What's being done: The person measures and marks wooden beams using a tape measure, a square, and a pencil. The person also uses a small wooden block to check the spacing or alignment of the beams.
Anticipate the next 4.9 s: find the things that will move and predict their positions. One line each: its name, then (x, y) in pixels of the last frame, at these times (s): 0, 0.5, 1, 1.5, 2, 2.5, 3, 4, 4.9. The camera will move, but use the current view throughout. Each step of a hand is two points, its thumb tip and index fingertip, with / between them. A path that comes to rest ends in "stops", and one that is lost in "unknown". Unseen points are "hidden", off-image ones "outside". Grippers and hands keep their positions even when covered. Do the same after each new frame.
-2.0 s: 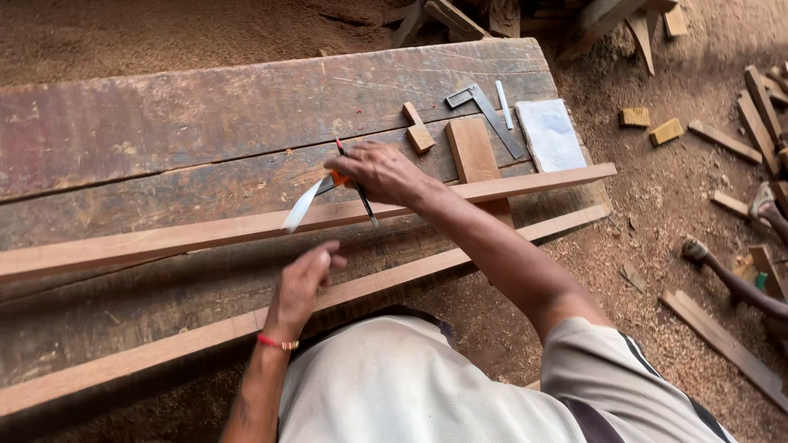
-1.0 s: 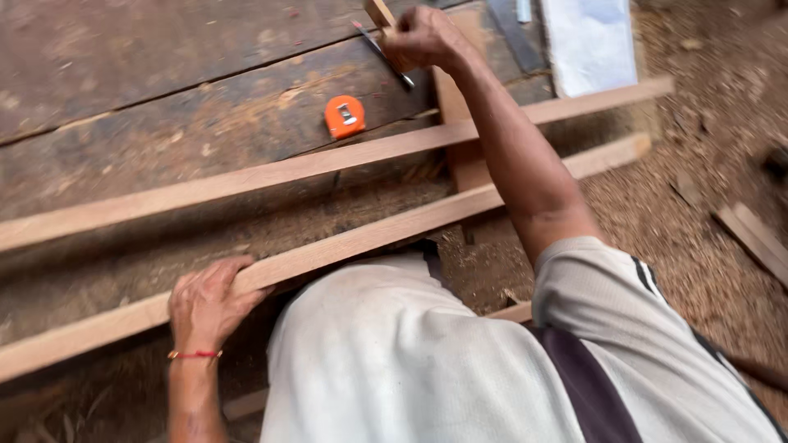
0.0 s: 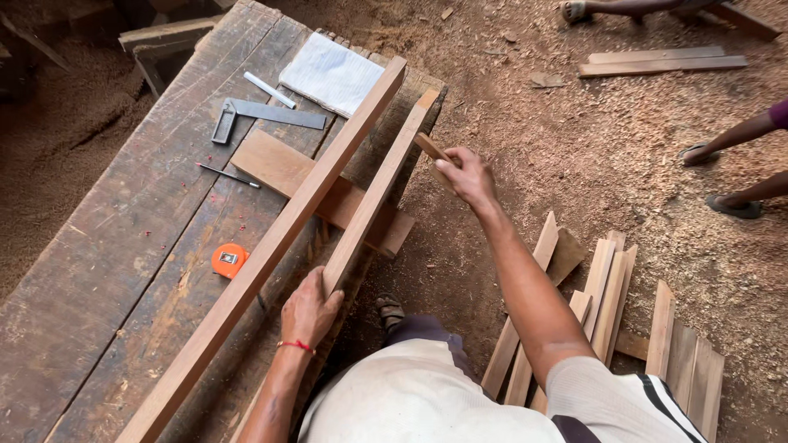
small wooden marking gauge block: (437, 154) (394, 152) (411, 144) (408, 149) (440, 315) (421, 351) (300, 398) (273, 342) (286, 350)
long slim wooden beam: (277, 375) (257, 345) (239, 348) (229, 363) outside outside outside outside (203, 437)
left hand: (340, 292)/(320, 267) (329, 264)/(321, 245) (324, 269)/(317, 254) (320, 277)/(310, 260) outside outside outside outside/(210, 415) outside
right hand: (440, 165)/(443, 160) (395, 156)/(409, 162) (404, 151)/(423, 160) (408, 153)/(420, 159) (433, 301)/(441, 307) (419, 343)/(426, 342) (298, 398)/(307, 381) (263, 361)/(277, 361) (265, 373)/(284, 361)

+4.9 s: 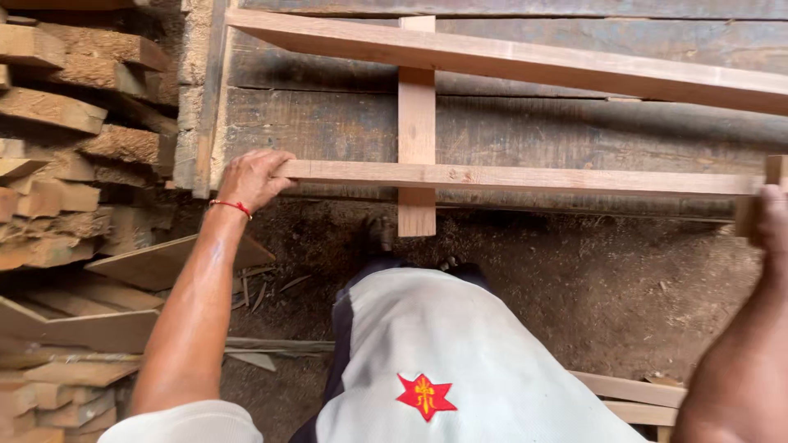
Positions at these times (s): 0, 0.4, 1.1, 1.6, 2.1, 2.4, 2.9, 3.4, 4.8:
small wooden marking gauge block: (761, 203) (542, 237) (494, 183) (516, 190) (533, 213) (511, 154) (466, 182) (445, 162) (555, 140)
long slim wooden beam: (702, 183) (671, 211) (687, 189) (706, 189) (726, 191) (742, 221) (778, 200) (760, 227) (668, 202)
left hand: (296, 185)/(293, 161) (379, 223)/(379, 201) (434, 207)/(463, 179) (432, 214)/(456, 186) (405, 213)/(421, 180) (401, 213)/(432, 187) (374, 234)/(386, 211) (365, 214)/(369, 186) (353, 224)/(354, 198)
right hand: (765, 199)/(768, 208) (552, 225)/(557, 229) (490, 185)/(499, 204) (511, 189)/(519, 208) (537, 203)/(539, 213) (506, 145)/(518, 145) (478, 180)/(469, 165) (456, 160)/(457, 145) (569, 135)/(572, 132)

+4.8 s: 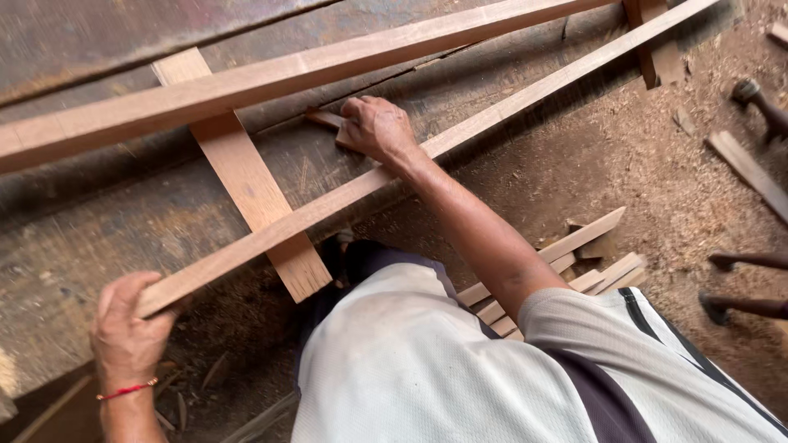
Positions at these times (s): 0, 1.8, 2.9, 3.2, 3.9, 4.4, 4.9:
black pencil with red end: hidden (486, 32) (400, 150) (420, 184) (344, 243) (337, 281) (339, 251)
small wooden marking gauge block: (339, 127) (383, 53) stops
metal try square: hidden hidden hidden outside outside (325, 75) (335, 143)
long slim wooden beam: (458, 135) (509, 1) stops
left hand: (177, 301)/(159, 276) (459, 83)/(444, 66) (405, 138)/(392, 147) (416, 167)/(406, 165) (346, 233)/(338, 226) (331, 269)/(323, 259) (333, 236)/(319, 233)
right hand: (346, 119)/(349, 114) (524, 48)/(526, 36) unknown

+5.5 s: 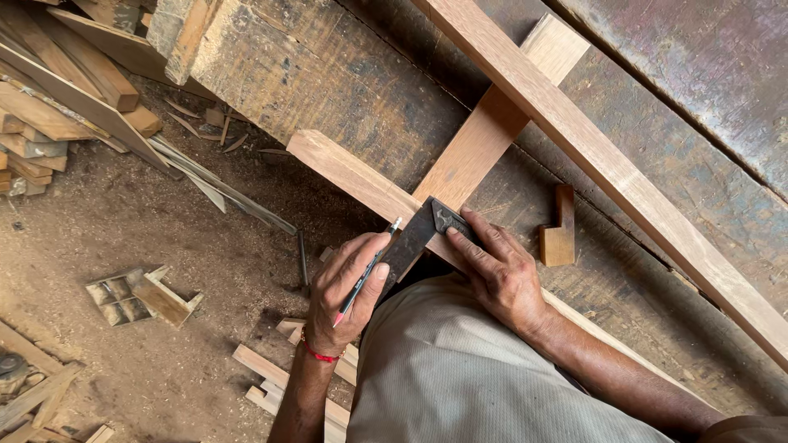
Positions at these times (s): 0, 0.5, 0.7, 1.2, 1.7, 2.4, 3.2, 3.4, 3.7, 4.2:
black pencil with red end: (367, 272) (376, 269) (375, 267) (379, 267) (389, 231) (397, 238) (366, 251) (359, 243) (349, 232) (352, 222)
metal try square: (416, 234) (415, 233) (412, 235) (412, 236) (412, 237) (413, 237) (402, 244) (385, 234) (365, 218) (359, 215)
left hand: (382, 266)/(380, 235) (392, 262)/(390, 232) (390, 260)/(388, 231) (394, 260)/(395, 232) (379, 253)/(372, 218) (389, 264)/(393, 231) (353, 280)/(358, 247) (350, 272)/(353, 236) (340, 259)/(341, 225) (342, 252)/(345, 217)
right hand: (460, 264)/(450, 230) (464, 266)/(449, 233) (464, 267)/(448, 234) (466, 268)/(447, 236) (469, 266)/(448, 236) (470, 266)/(447, 235) (463, 266)/(444, 235) (446, 258)/(429, 229) (427, 246)/(410, 217) (423, 245)/(408, 217)

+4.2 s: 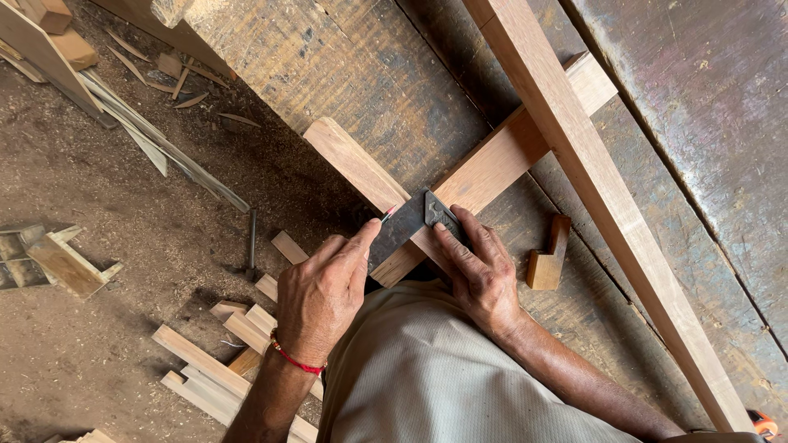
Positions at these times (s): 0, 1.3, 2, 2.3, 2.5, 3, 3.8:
black pencil with red end: (378, 224) (384, 219) (343, 245) (286, 212) (255, 162) (254, 144) (289, 117)
small wooden marking gauge block: (548, 258) (548, 258) (548, 258) (548, 258) (548, 258) (521, 242) (362, 209)
metal try square: (406, 220) (407, 215) (393, 220) (564, 138) (699, 133) (693, 145) (693, 145)
long slim wooden beam: (437, 252) (437, 252) (437, 252) (437, 252) (437, 252) (559, 418) (500, 337)
left hand: (363, 255)/(372, 218) (370, 248)/(378, 214) (327, 255)/(331, 230) (285, 232)/(276, 205) (272, 191)/(276, 155) (301, 157)/(268, 104) (329, 170)/(307, 119)
right hand: (442, 254)/(437, 225) (440, 253)/(435, 225) (441, 249)/(445, 225) (614, 216)/(633, 208) (717, 221)/(737, 220) (501, 255)/(544, 243) (372, 218)/(358, 191)

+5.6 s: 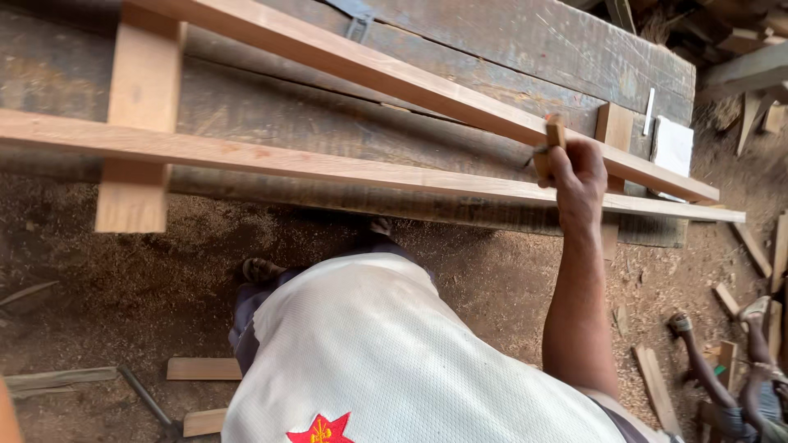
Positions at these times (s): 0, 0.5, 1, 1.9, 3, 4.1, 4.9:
black pencil with red end: hidden (397, 154) (413, 159) (419, 148) (486, 122) hidden (575, 187)
small wooden marking gauge block: (550, 153) (510, 176) (528, 197) (528, 166) (722, 276) (740, 230) (663, 230)
long slim wooden beam: hidden (410, 191) (402, 186) (402, 173) (495, 146) hidden (440, 174)
right hand: (562, 149)/(565, 145) (510, 179)/(497, 164) (519, 200)/(498, 183) (522, 173)/(519, 152) (703, 283)/(700, 278) (714, 235)/(707, 234) (647, 229)/(629, 211)

